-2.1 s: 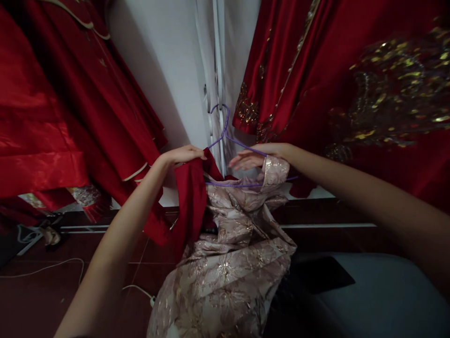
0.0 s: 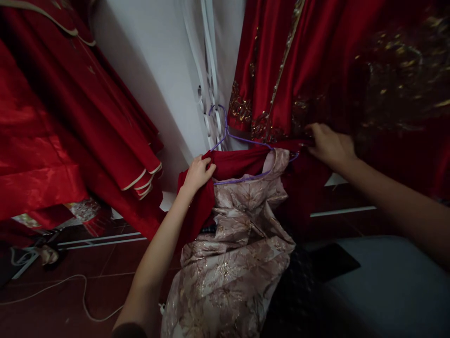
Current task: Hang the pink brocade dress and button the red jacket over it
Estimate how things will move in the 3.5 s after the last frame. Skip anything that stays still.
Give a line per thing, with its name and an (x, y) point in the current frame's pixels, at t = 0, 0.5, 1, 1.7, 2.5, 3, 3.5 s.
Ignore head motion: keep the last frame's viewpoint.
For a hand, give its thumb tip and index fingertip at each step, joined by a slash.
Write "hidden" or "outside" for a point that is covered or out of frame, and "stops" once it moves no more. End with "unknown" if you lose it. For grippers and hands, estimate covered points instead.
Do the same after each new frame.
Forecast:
right hand: (304, 149)/(304, 135) (290, 158)/(296, 145) (281, 142)/(283, 146) (323, 181)/(315, 168) (254, 164)/(257, 145) (280, 161)/(278, 155) (255, 164)/(256, 160)

